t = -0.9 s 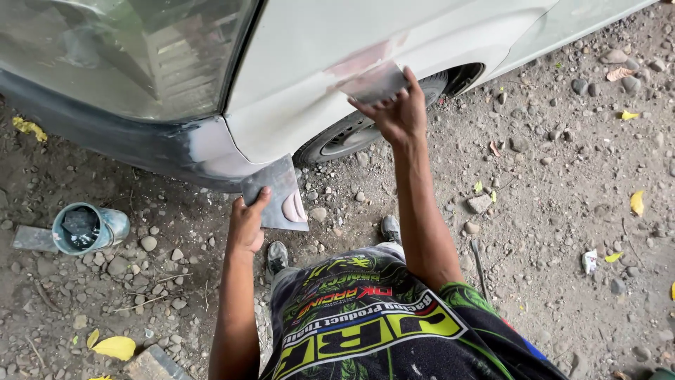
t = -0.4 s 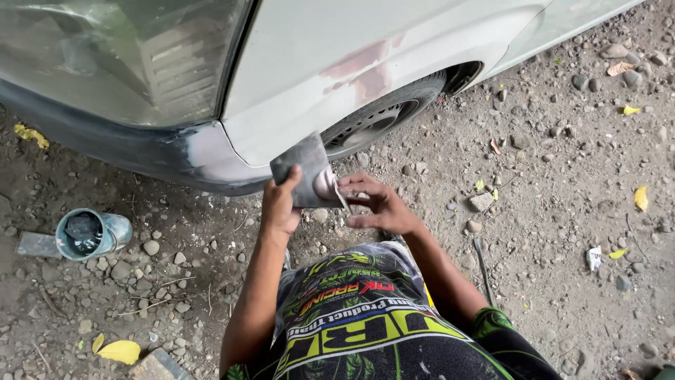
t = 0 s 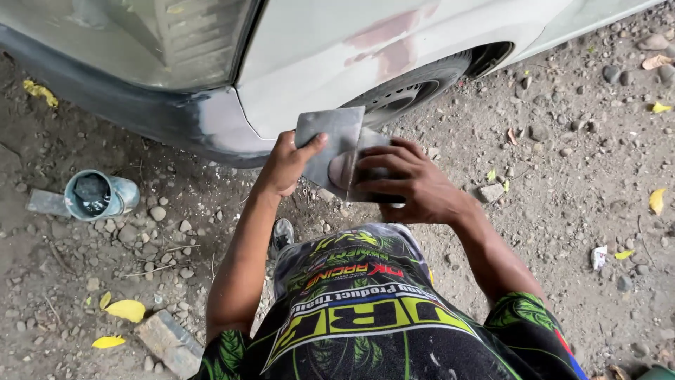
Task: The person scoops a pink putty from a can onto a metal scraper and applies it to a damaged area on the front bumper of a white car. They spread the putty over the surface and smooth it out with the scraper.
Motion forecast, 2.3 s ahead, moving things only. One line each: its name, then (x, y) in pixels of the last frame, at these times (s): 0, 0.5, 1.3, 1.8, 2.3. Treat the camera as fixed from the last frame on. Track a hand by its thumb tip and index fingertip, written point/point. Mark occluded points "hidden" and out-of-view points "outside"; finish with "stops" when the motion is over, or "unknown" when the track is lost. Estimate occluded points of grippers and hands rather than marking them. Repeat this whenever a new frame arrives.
metal plate with pink putty: (329, 148) (295, 161) (288, 166) (286, 167) (322, 149)
flat metal scraper: (374, 167) (391, 77) (393, 68) (393, 52) (359, 178)
left hand: (324, 138)/(323, 140) (290, 155)/(292, 155) (282, 161)/(285, 158) (279, 161)/(280, 161) (315, 147)/(318, 154)
right hand: (379, 204)/(355, 190) (423, 63)/(399, 64) (426, 55)/(403, 62) (429, 35)/(410, 38) (371, 196)/(366, 167)

